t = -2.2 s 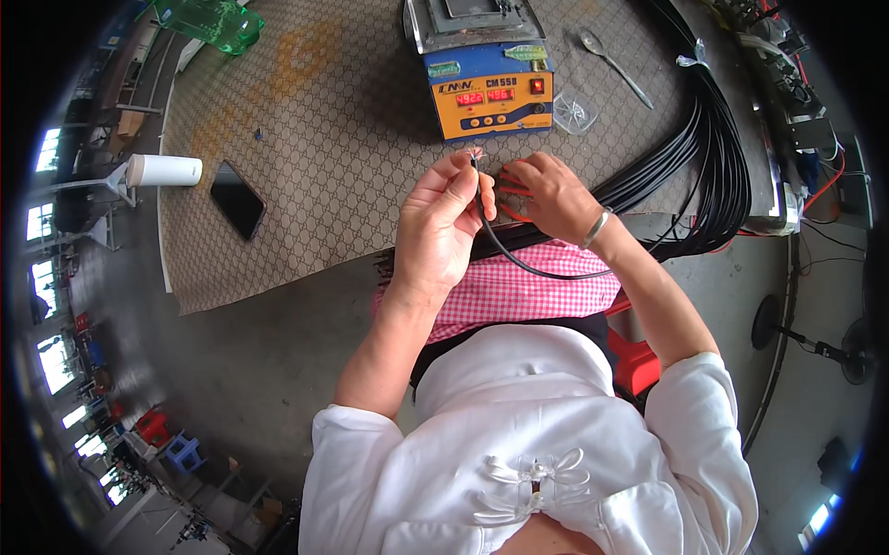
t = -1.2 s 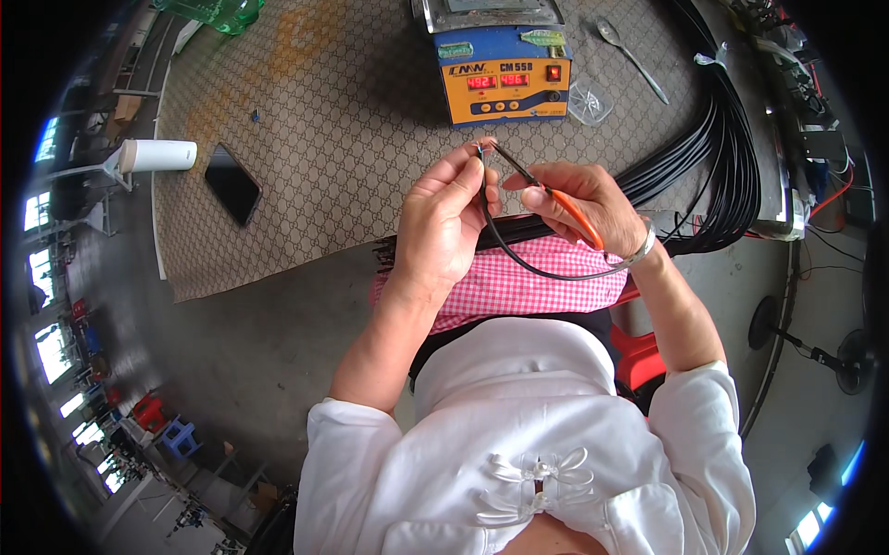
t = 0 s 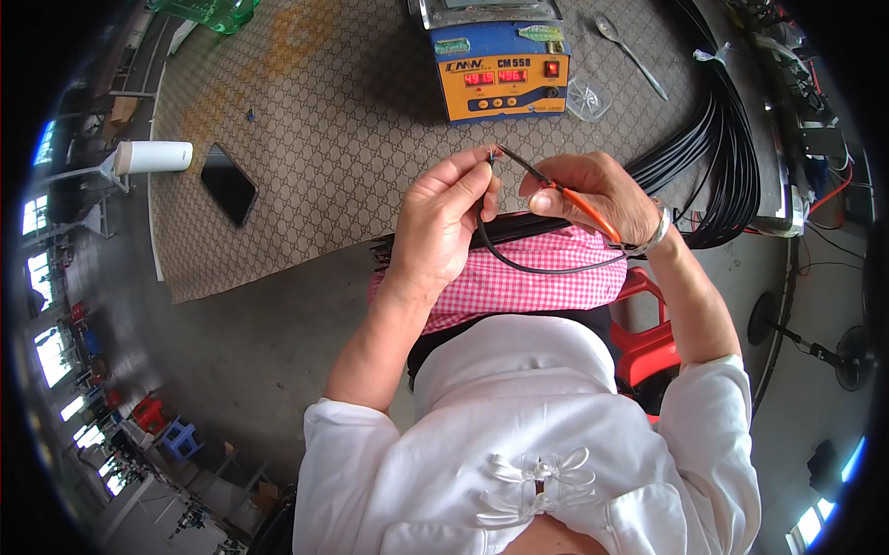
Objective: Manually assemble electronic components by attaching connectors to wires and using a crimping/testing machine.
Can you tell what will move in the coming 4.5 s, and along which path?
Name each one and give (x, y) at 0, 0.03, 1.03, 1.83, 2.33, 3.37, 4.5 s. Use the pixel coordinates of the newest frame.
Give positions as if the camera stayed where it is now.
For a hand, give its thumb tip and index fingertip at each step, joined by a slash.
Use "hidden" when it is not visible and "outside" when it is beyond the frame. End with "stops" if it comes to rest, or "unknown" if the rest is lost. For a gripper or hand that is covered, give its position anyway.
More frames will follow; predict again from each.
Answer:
orange-handled scissors: (564, 194) (564, 194) (530, 146) stops
black cable with stripped end: (504, 259) (504, 259) (529, 252) (632, 199) (643, 182) hidden hidden
black cable with stripped end: hidden hidden hidden hidden hidden (468, 206) (513, 193)
left hand: (482, 165)/(497, 149) (483, 166)/(497, 150) (496, 163)/(507, 155) (581, 238)/(583, 223) (602, 225)/(611, 203) (585, 266)/(585, 259) (474, 179)/(482, 162)
right hand: (533, 201)/(535, 201) (532, 201)/(536, 201) (538, 181)/(532, 150) (683, 168)/(679, 177) (677, 131)/(681, 156) (507, 218)/(498, 202) (528, 211)/(535, 208)

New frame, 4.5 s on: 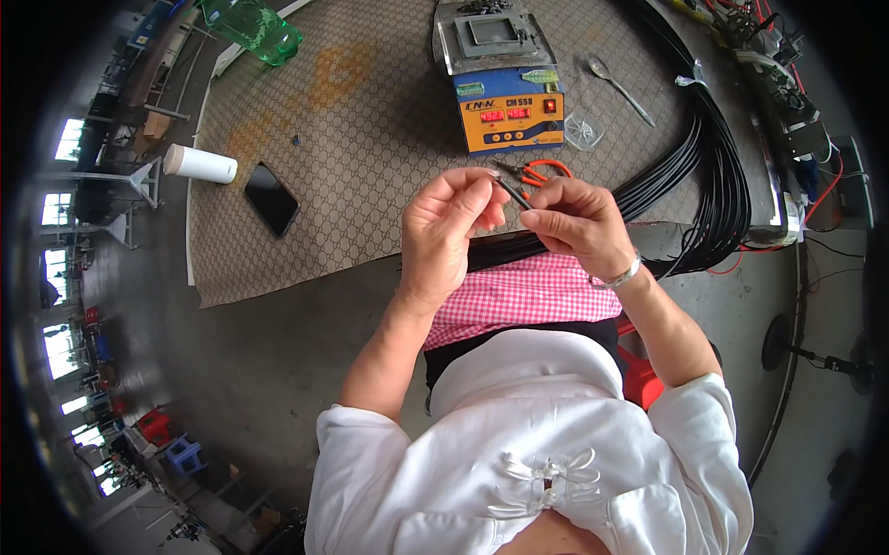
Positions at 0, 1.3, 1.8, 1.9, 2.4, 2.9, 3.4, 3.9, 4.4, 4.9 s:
black cable with stripped end: (518, 198) (530, 195) (531, 203) (531, 204) (523, 194) (523, 199) (525, 181) (522, 195) (527, 198) (527, 187)
left hand: (487, 185)/(493, 174) (496, 177)/(507, 173) (498, 183)/(503, 181) (497, 186)/(503, 183) (497, 172)/(502, 174) (491, 162)/(497, 177) (499, 191)/(509, 179) (499, 187)/(510, 178) (502, 186)/(507, 187) (493, 171)/(506, 166)
right hand: (532, 215)/(537, 214) (541, 209)/(547, 210) (549, 218)/(557, 218) (549, 218)/(557, 218) (530, 210)/(538, 210) (535, 215)/(544, 212) (541, 187)/(535, 191) (534, 206)/(537, 206) (543, 212)/(549, 215) (540, 196)/(543, 201)

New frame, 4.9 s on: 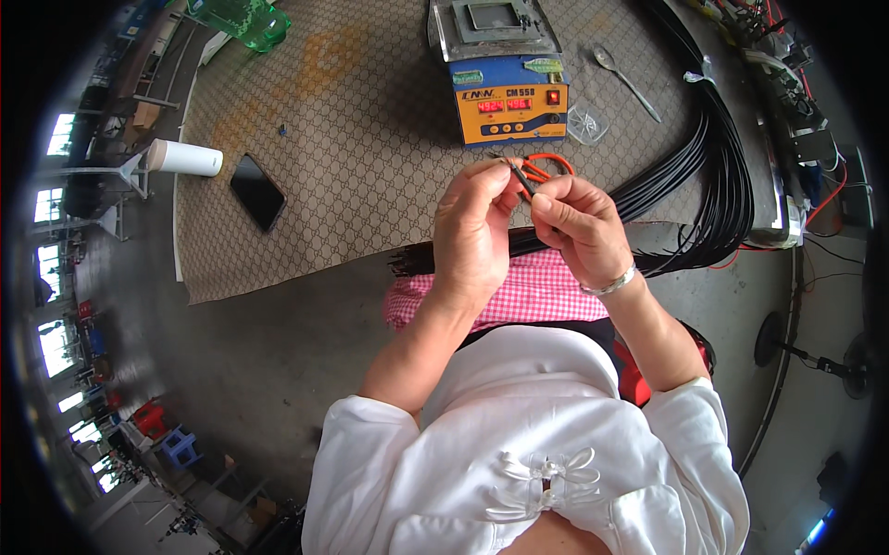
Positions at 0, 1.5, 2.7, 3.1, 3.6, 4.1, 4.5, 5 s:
black cable with stripped end: (528, 186) (523, 192) (536, 189) (571, 159) (562, 163) (561, 163) (610, 127) (609, 127)
left hand: (492, 168)/(506, 163) (483, 158)/(501, 169) (484, 160)/(512, 172) (487, 168)/(510, 173) (512, 146)/(541, 157) (515, 146)/(540, 159) (515, 177)/(531, 178) (522, 202)/(533, 203)
right hand: (542, 196)/(545, 201) (543, 204)/(541, 205) (556, 195)/(548, 196) (588, 167)/(585, 169) (582, 170)/(578, 170) (580, 171)/(577, 173) (628, 135)/(629, 130) (626, 129)/(627, 130)

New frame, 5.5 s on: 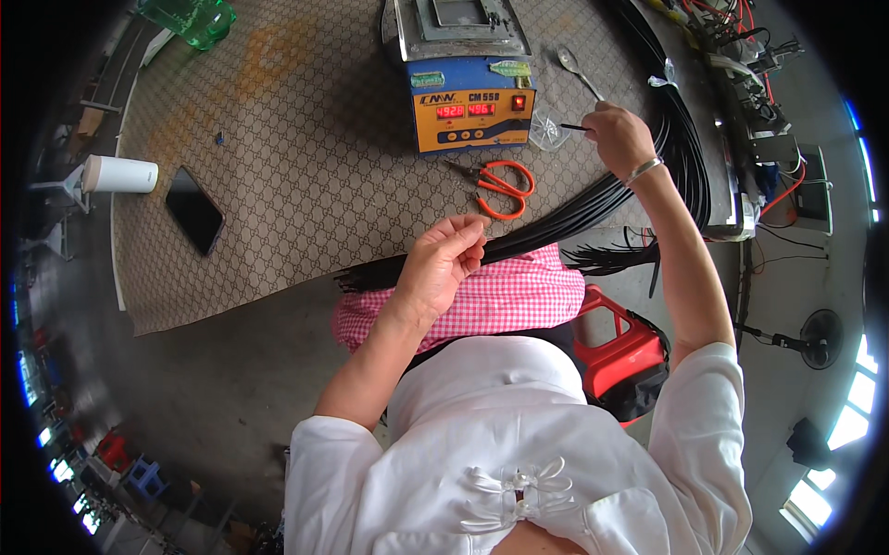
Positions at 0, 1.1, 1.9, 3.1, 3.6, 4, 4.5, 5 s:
black cable with stripped end: (575, 128) (533, 24) (491, 16) (496, 18) (502, 13) (514, 18) (506, 11) (495, 19)
left hand: (474, 225)/(482, 222) (448, 221)/(458, 219) (437, 217)/(449, 216) (442, 217)/(451, 216) stops
right hand: (597, 129)/(592, 128) (555, 23)/(548, 18) (509, 1)/(504, 7) (511, 7)/(505, 6) (516, 10)/(506, 4) (531, 20)/(519, 11) (522, 5)/(513, 1) (510, 6)/(502, 5)

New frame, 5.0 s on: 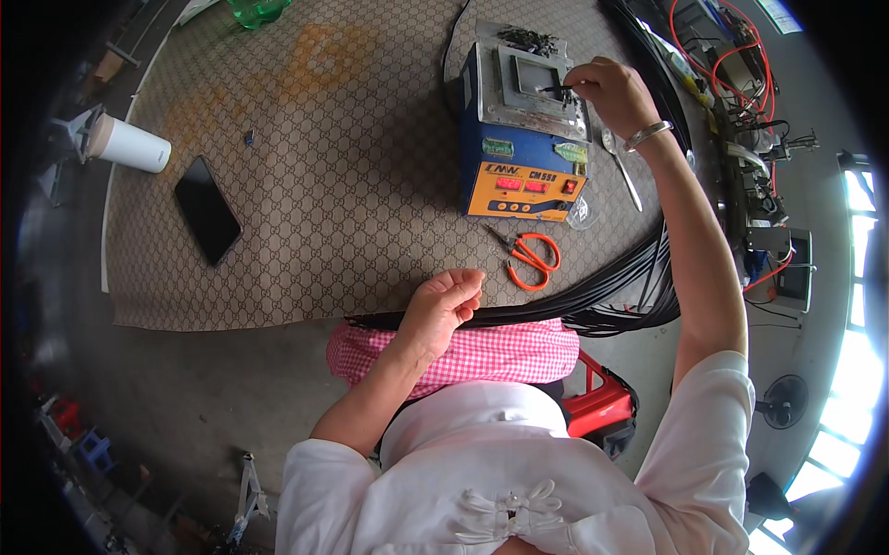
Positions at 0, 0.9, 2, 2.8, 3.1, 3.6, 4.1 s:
black cable with stripped end: (561, 89) (576, 88) (564, 93) (577, 98) (579, 99) (571, 82) (560, 84)
right hand: (579, 81)/(571, 77) (589, 95)/(586, 86) (582, 100)/(579, 95) (584, 112)/(584, 100) (585, 112)/(584, 100) (596, 85)/(586, 80) (591, 84)/(574, 77)

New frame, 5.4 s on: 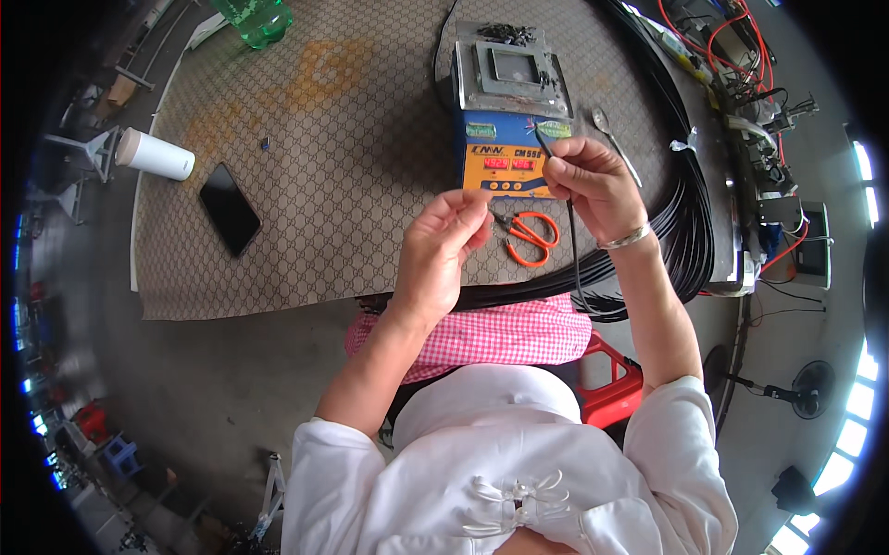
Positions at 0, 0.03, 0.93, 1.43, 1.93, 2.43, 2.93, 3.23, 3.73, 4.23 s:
orange-handled scissors: (526, 234) (526, 234) (526, 234) (526, 234) (517, 246) (523, 228) (542, 261) (539, 264) (536, 265) (532, 266)
black cable with stripped end: (569, 208) (569, 214) (551, 281) (527, 225) (505, 296) (490, 308) (494, 317) stops
left hand: (475, 208)/(485, 200) (477, 202)/(486, 195) (507, 207)/(519, 197) (510, 220)/(522, 207) (490, 235)/(496, 224) (476, 244)/(478, 228) (482, 249)/(486, 229) stops
right hand: (558, 160)/(554, 149) (557, 164)/(554, 153) (539, 225)/(537, 210) (524, 233)/(534, 219) (516, 244)/(516, 236) (528, 232)/(514, 212) (538, 260)/(501, 254) (521, 267)/(501, 262) (514, 271)/(500, 262) (506, 270)/(501, 257)

